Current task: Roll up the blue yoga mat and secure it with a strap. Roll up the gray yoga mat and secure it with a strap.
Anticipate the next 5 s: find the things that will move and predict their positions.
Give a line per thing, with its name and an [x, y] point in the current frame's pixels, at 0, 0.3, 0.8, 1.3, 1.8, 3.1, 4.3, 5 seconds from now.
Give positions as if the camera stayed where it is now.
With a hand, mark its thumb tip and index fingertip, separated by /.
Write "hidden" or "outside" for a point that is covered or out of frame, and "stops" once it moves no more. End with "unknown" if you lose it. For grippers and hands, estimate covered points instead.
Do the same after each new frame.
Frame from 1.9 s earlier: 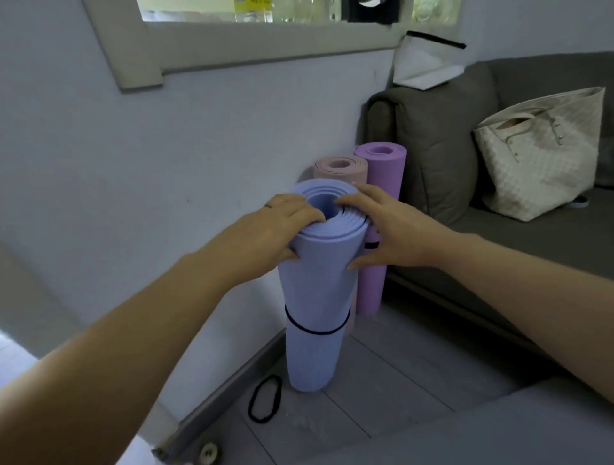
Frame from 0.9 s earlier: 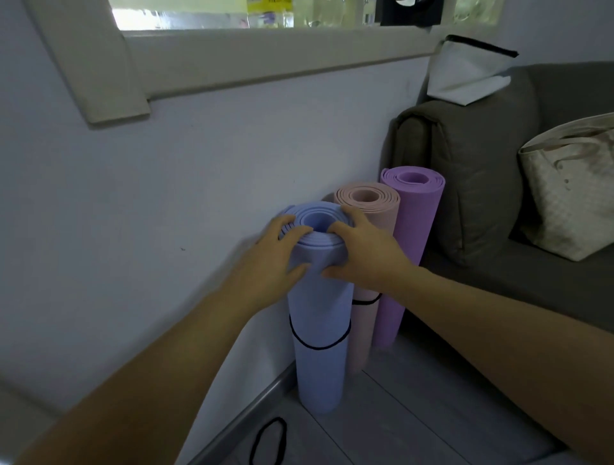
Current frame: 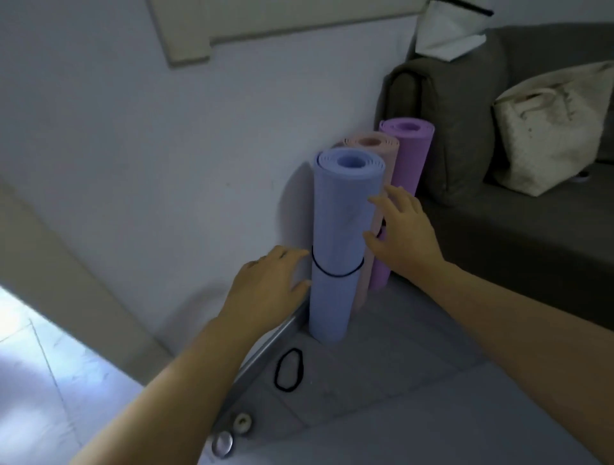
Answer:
gray yoga mat: [413, 431] [413, 431] [413, 431] [413, 431] [413, 431] outside outside outside
left hand: [308, 279]/[307, 247] [354, 357]/[354, 328] outside outside outside outside unknown
right hand: [365, 242]/[372, 206] [404, 361]/[403, 350] outside outside outside outside unknown

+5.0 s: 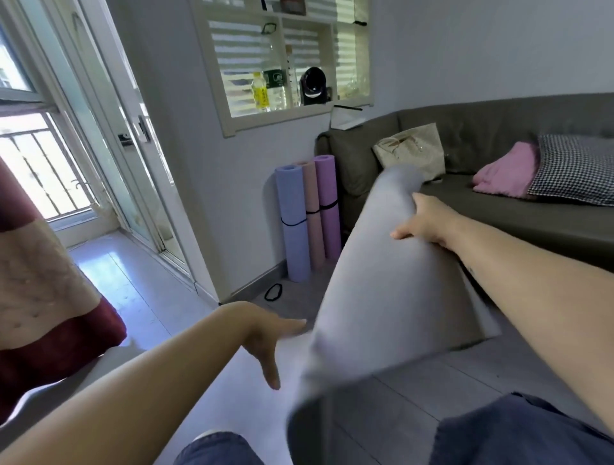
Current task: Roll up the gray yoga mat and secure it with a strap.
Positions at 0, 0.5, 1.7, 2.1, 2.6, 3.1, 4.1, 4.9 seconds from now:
gray yoga mat: [369, 316] [361, 265] [368, 397] [371, 386] [370, 359] [375, 349] [389, 438] [375, 449]
left hand: [280, 373]/[308, 311] [321, 222]/[330, 162] [351, 435]/[346, 377] [350, 409]/[367, 364] [352, 372]/[350, 351] [362, 369]/[353, 340] outside/[360, 452] outside/[355, 453]
right hand: [391, 237]/[396, 204] [447, 168]/[420, 176] [390, 429]/[389, 376] [390, 404]/[401, 388] [402, 397]/[387, 335] [408, 363]/[406, 345] outside/[437, 450] outside/[395, 430]

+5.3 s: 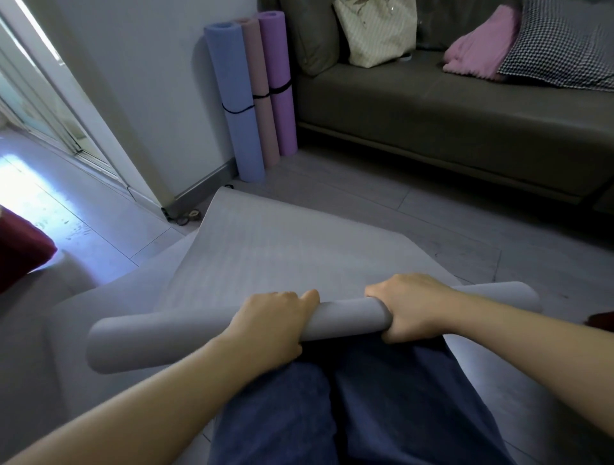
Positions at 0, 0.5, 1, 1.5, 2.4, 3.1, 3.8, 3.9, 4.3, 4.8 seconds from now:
gray yoga mat: [336, 314] [352, 317] [332, 315] [332, 342] [336, 314] [334, 341] [332, 323] [332, 319] [331, 305] [341, 350]
left hand: [298, 333]/[310, 302] [305, 339]/[317, 306] [304, 345]/[316, 313] [303, 376]/[312, 340] [303, 341]/[326, 288] [311, 375]/[327, 324] [305, 349]/[317, 296] [304, 338]/[312, 288] [316, 335]/[317, 287] [322, 390]/[330, 338]
right hand: [379, 331]/[374, 311] [414, 340]/[409, 321] [356, 337]/[345, 295] [361, 356]/[350, 323] [346, 334]/[335, 295] [356, 366]/[337, 322] [357, 351]/[337, 315] [350, 348]/[335, 308] [354, 315]/[338, 277] [372, 384]/[349, 333]

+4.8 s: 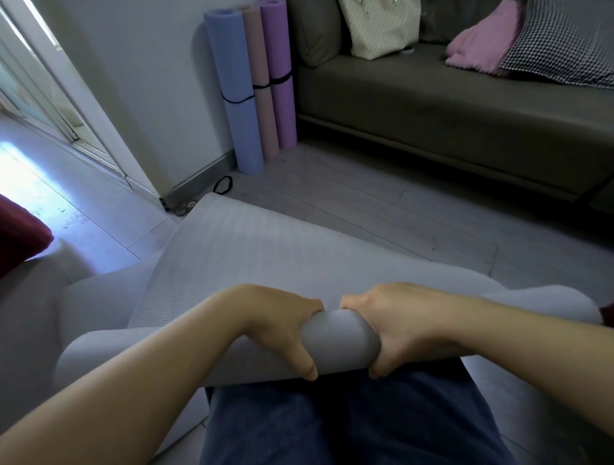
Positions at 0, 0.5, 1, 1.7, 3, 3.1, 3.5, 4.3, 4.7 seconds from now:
gray yoga mat: [338, 337] [333, 330] [332, 312] [333, 302] [324, 301] [326, 297] [327, 324] [332, 295] [339, 312]
left hand: [319, 376]/[327, 326] [326, 352]/[329, 313] [306, 330]/[320, 278] [327, 331]/[328, 275] [318, 327]/[319, 277] [317, 321]/[318, 276] [304, 352]/[309, 284] [299, 335]/[309, 264] [322, 342]/[322, 271]
right hand: [368, 371]/[346, 321] [356, 362]/[343, 303] [341, 345]/[322, 285] [346, 332]/[326, 280] [353, 323]/[324, 266] [357, 323]/[325, 271] [361, 355]/[330, 313] [347, 328]/[320, 273] [369, 349]/[328, 300]

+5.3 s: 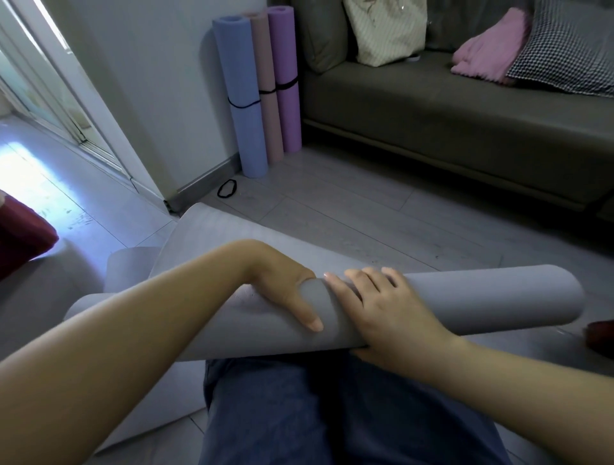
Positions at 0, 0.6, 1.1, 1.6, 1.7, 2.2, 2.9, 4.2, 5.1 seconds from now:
gray yoga mat: [331, 314] [317, 293] [326, 353] [327, 337] [322, 327] [349, 308] [354, 310] [325, 314] [321, 334]
left hand: [325, 334]/[319, 305] [302, 322]/[299, 253] [305, 392]/[308, 333] [305, 358]/[305, 299] [303, 369]/[307, 280] [333, 340]/[344, 257] [335, 308]/[341, 280] [300, 323]/[308, 292] [291, 359]/[312, 300]
right hand: [360, 363]/[338, 275] [343, 322]/[319, 266] [363, 378]/[325, 328] [352, 375]/[323, 289] [350, 362]/[319, 289] [388, 344]/[358, 295] [372, 360]/[354, 265] [345, 362]/[319, 262] [353, 357]/[318, 300]

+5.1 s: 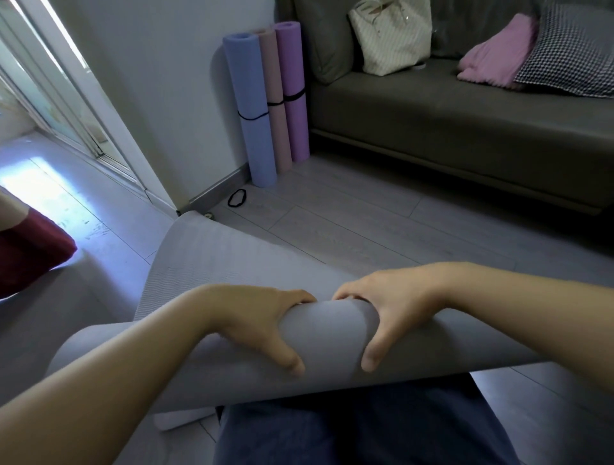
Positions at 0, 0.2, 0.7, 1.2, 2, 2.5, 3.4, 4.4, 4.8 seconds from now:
gray yoga mat: [331, 343] [333, 335] [324, 315] [324, 293] outside [342, 246] [347, 324] [330, 320] [336, 299]
left hand: [303, 368]/[322, 310] [305, 343]/[317, 308] [299, 360]/[298, 277] [311, 318]/[315, 246] outside [315, 300]/[312, 226] [325, 353]/[329, 290] [312, 359]/[330, 278] [311, 306]/[325, 269]
right hand: [363, 366]/[328, 310] [360, 373]/[329, 283] [352, 349]/[322, 285] [352, 320]/[323, 261] outside [380, 280]/[352, 216] [367, 366]/[337, 267] [359, 341]/[321, 287] [356, 342]/[334, 251]

